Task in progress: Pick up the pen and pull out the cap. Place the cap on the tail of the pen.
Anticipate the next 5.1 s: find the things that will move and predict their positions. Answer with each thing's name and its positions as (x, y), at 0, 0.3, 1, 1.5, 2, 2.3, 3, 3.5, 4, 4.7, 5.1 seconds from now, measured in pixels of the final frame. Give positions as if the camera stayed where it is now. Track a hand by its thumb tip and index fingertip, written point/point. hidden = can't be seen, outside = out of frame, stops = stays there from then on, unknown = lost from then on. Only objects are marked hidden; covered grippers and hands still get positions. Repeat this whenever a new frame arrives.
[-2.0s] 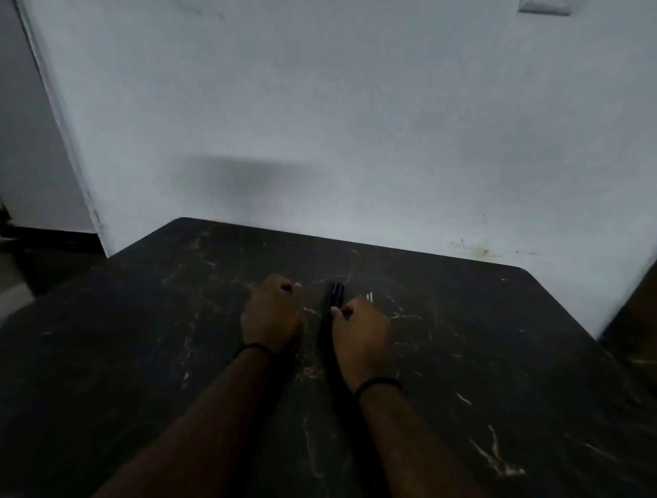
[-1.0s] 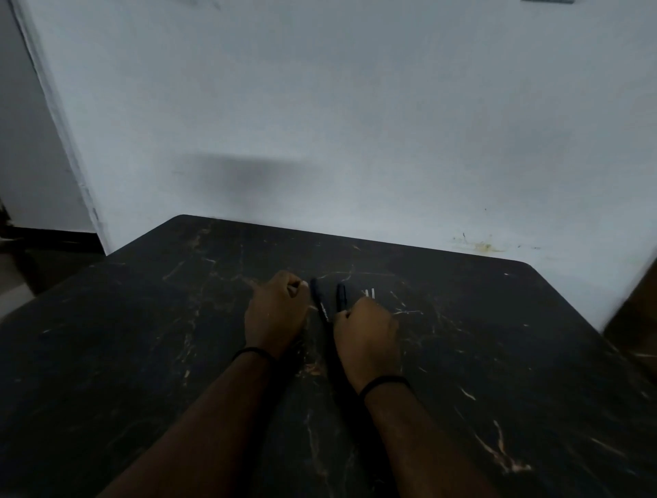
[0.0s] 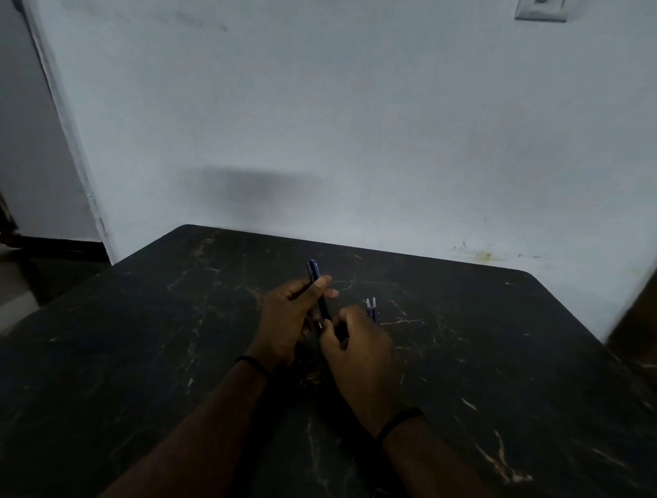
black pen barrel: (325, 310) (338, 314) (357, 322) (354, 325) (346, 327) (371, 334) (369, 317) (354, 334) (351, 321) (355, 323) (359, 324)
black pen cap: (313, 270) (324, 283) (340, 308) (337, 313) (333, 317) (311, 303) (297, 340) stops
blue-tipped pen grip section: hidden hidden hidden hidden hidden (352, 324) (354, 299) (338, 307) (335, 299) (334, 304) (336, 305)
left hand: (321, 279)/(331, 280) (322, 286)/(339, 289) (328, 287)/(339, 310) (327, 285)/(325, 319) (320, 291)/(320, 316) (297, 278)/(301, 303) (304, 271)/(309, 282) (338, 299)/(355, 302) (337, 291)/(346, 298) (337, 296)/(341, 302) (341, 294)/(341, 305)
right hand: (323, 320)/(329, 330) (334, 319)/(336, 337) (352, 317)/(359, 333) (348, 318)/(351, 329) (338, 320)/(356, 339) (352, 320)/(378, 346) (366, 311)/(360, 319) (348, 317)/(338, 339) (356, 313)/(343, 326) (344, 314)/(342, 319) (343, 317)/(347, 315)

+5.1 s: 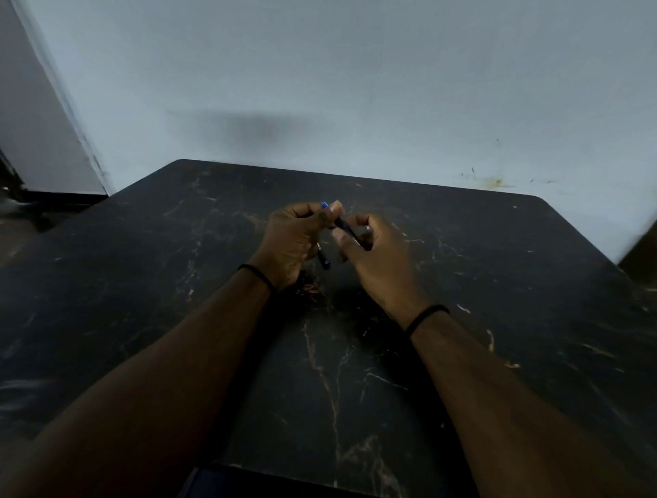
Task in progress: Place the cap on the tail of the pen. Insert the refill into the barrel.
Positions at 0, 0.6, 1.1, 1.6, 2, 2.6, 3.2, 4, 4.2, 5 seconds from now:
black pen barrel: (355, 236) (357, 238) (377, 231) (380, 234) (379, 236) (352, 227) (343, 223) stops
blue-tipped pen grip section: (331, 213) (330, 211) (308, 226) (289, 239) (275, 248) stops
blue ink refill: hidden hidden (355, 210) (362, 209) (387, 188) (434, 179) (411, 208) (409, 233) (389, 249) hidden
left hand: (337, 204)/(338, 220) (336, 200)/(332, 214) (289, 195)/(286, 227) (270, 237)/(258, 245) (371, 238)/(370, 223) (359, 236)/(360, 232) (349, 229)/(349, 227) stops
right hand: (339, 229)/(344, 229) (342, 229)/(344, 235) (361, 222)/(362, 230) (363, 221)/(363, 235) (382, 203)/(382, 209) (444, 173)/(445, 175) (395, 224)/(410, 199) (403, 229)/(410, 245) (396, 216)/(401, 239) (381, 236)/(370, 230)

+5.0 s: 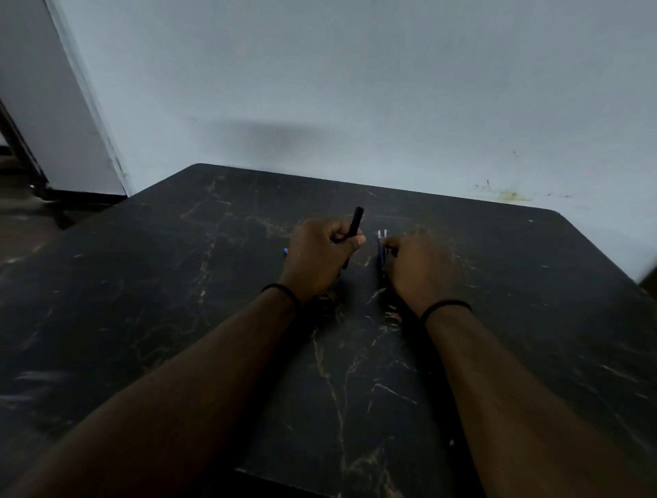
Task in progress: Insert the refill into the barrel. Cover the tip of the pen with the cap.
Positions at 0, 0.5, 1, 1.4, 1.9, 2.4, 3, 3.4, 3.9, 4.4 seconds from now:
black pen barrel: (353, 231) (353, 230) (337, 213) (326, 209) (324, 208) (333, 220) (340, 225) (346, 225) (378, 228) (376, 250)
blue ink refill: (381, 249) (368, 243) (347, 259) (355, 222) (361, 216) (404, 205) (403, 204) (391, 207) (414, 198) (393, 198)
left hand: (359, 236)/(358, 238) (361, 236)/(362, 235) (344, 222)/(341, 219) (334, 217)/(334, 214) (331, 218)/(330, 214) (338, 223)/(340, 213) (346, 228)/(347, 214) (352, 230)/(352, 214) (344, 205)/(333, 229) (302, 233)/(278, 249)
right hand: (392, 245)/(382, 239) (364, 245)/(379, 259) (350, 262)/(371, 262) (357, 248)/(368, 247) (358, 227)/(350, 211) (410, 200)/(405, 199) (408, 200)/(402, 203) (388, 206)/(385, 206) (388, 209)/(388, 211) (380, 216)/(381, 219)

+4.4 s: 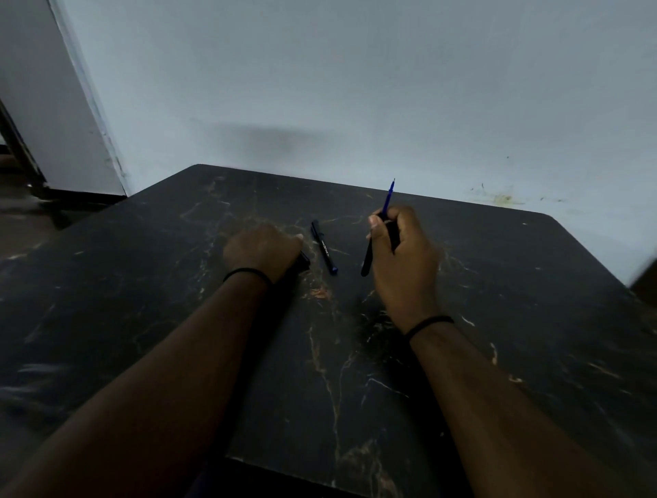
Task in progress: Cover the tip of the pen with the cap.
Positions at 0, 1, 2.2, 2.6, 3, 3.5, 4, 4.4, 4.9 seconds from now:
blue-tipped pen grip section: hidden (306, 241) (323, 217) (325, 219) (329, 219) (338, 224) stops
blue ink refill: (388, 199) (383, 205) (344, 235) (347, 236) (352, 235) (355, 236) hidden hidden hidden
left hand: (300, 233)/(277, 249) (311, 237)/(297, 255) (315, 205)/(326, 219) (319, 205)/(328, 222) (322, 207)/(330, 223) (334, 212)/(334, 230) stops
right hand: (376, 217)/(377, 220) (372, 222)/(372, 226) (354, 242)/(349, 235) (351, 245)/(360, 245) (358, 243)/(364, 245) (354, 240)/(360, 236) (357, 246)/(363, 243) (360, 234)/(360, 252) (360, 234)/(362, 255)

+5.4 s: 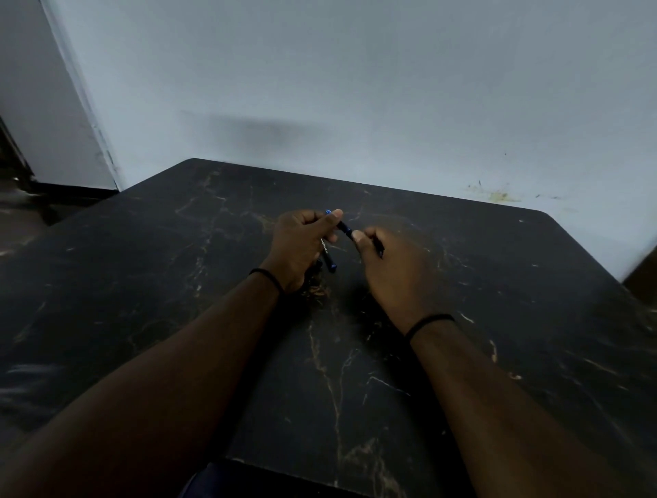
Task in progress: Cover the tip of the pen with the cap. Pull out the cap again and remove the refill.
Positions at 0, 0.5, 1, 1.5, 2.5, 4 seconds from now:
black pen cap: (314, 267) (314, 267) (314, 267) (314, 267) (314, 267) (310, 213)
left hand: (336, 210)/(336, 229) (337, 211)/(336, 230) (338, 212)/(338, 230) (337, 211)/(336, 229) (336, 215)/(334, 233) (302, 205)/(315, 216)
right hand: (357, 233)/(359, 246) (348, 242)/(359, 234) (351, 250)/(365, 246) (355, 245)/(363, 253) (346, 244)/(352, 258) (352, 242)/(354, 255)

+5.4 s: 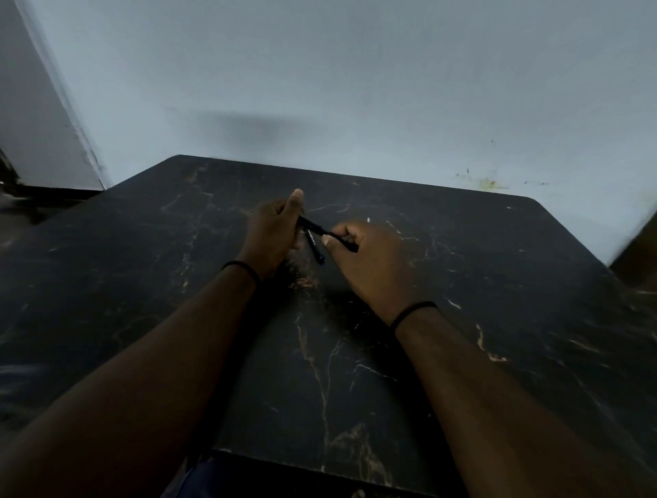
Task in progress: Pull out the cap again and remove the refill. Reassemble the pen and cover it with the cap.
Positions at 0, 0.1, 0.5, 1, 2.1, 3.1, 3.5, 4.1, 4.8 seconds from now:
black pen barrel: (340, 239) (339, 241) (339, 243) (337, 242) (328, 238) (329, 240) (332, 243) (409, 229) (404, 236)
black pen cap: (309, 225) (307, 228) (306, 228) (303, 227) (311, 227) (312, 228) (311, 229) (396, 209) (404, 227)
black pen with silver lettering: (313, 242) (313, 242) (313, 242) (313, 242) (313, 242) (313, 242) (313, 242) (313, 242) (315, 218)
left hand: (296, 191)/(300, 225) (295, 189)/(298, 226) (295, 185)/(301, 230) (292, 186)/(291, 228) (301, 196)/(306, 216) (297, 192)/(306, 213) (296, 191)/(306, 215) (327, 226)/(307, 243) (322, 225)/(310, 246)
right hand: (326, 234)/(328, 241) (324, 234)/(326, 246) (325, 238)/(323, 246) (320, 243)/(316, 235) (335, 229)/(327, 252) (334, 230)/(330, 246) (323, 238)/(327, 249) (402, 221)/(403, 229) (406, 239)/(420, 236)

